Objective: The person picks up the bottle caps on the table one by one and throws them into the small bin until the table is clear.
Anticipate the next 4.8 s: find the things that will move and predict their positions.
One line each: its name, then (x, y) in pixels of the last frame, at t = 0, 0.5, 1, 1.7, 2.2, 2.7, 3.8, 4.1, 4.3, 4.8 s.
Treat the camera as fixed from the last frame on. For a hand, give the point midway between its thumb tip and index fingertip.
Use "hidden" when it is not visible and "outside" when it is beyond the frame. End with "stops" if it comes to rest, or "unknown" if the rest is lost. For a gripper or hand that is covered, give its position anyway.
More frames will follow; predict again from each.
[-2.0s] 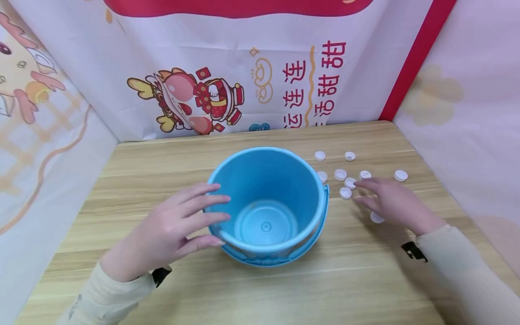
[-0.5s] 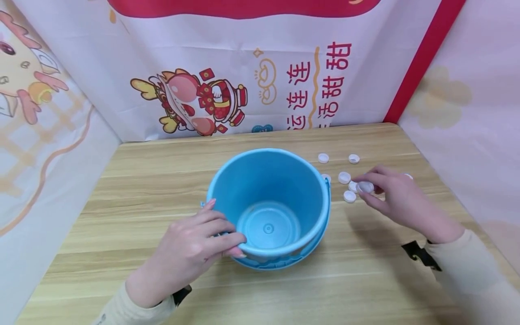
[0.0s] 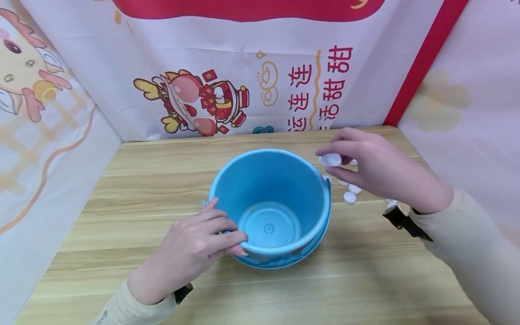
white bottle cap: (331, 160) (278, 156) (252, 163) (241, 227) stops
right hand: (318, 167) (266, 165) (240, 173) (269, 151) (332, 161) (340, 175) (332, 182) stops

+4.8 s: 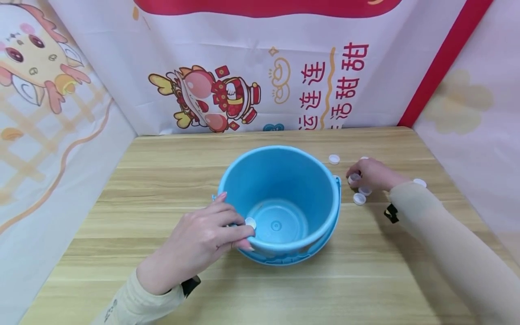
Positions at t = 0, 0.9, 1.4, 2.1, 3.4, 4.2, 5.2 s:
white bottle cap: (354, 179) (349, 131) (294, 147) (264, 178) (296, 207) stops
right hand: (343, 180) (338, 136) (285, 157) (256, 175) (356, 165) (400, 201) (394, 214)

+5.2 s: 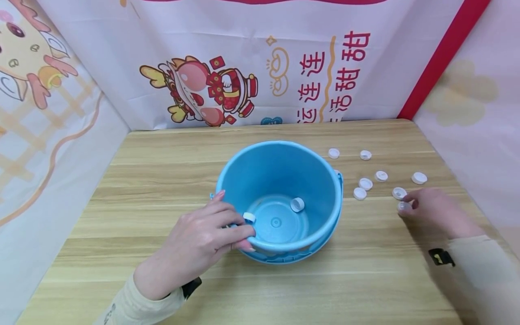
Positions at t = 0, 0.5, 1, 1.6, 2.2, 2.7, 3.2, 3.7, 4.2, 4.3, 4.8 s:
white bottle cap: (404, 208) (399, 199) (387, 181) (362, 157) (306, 150) (287, 158) (283, 215) stops
right hand: (394, 209) (389, 200) (377, 184) (353, 161) (299, 154) (281, 161) (284, 160) (326, 148) (349, 174) (351, 179) (357, 194)

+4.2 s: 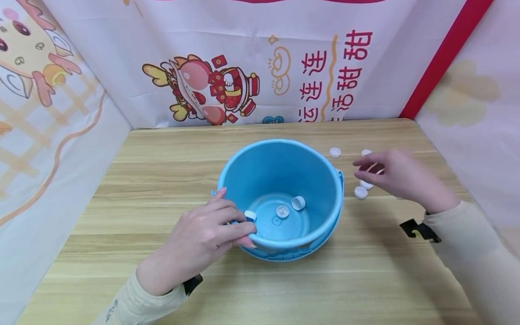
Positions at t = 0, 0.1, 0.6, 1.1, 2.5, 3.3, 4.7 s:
white bottle cap: (361, 192) (361, 192) (361, 192) (363, 191) (360, 181) (362, 154) (274, 141)
right hand: (350, 173) (351, 178) (358, 194) (357, 195) (349, 181) (351, 154) (262, 149)

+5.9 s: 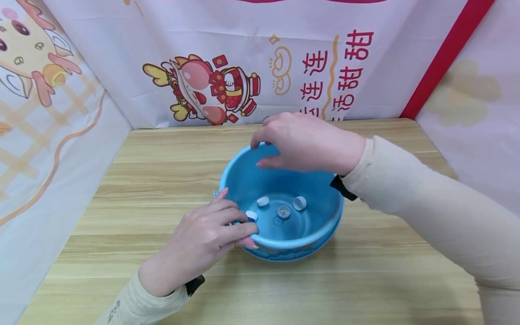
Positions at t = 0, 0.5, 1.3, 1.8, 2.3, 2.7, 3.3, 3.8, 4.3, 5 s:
right hand: (252, 161) (290, 128) (338, 148) (333, 169) (327, 174) (328, 175) (327, 175) (325, 176) (326, 176) (335, 156)

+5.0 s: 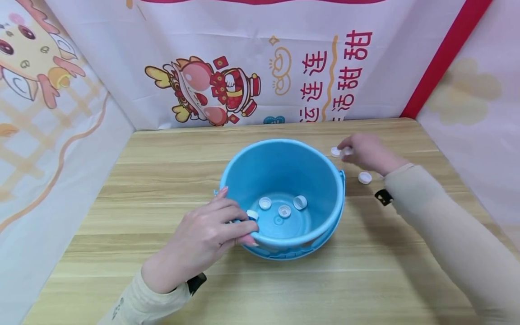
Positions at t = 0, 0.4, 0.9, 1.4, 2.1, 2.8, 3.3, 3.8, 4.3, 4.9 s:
white bottle cap: (347, 152) (350, 116) (324, 140) (293, 178) (278, 194) hidden hidden hidden hidden hidden
right hand: (335, 155) (336, 120) (310, 148) (283, 186) (266, 203) (290, 173) (345, 142) (373, 164) (387, 180) (391, 191)

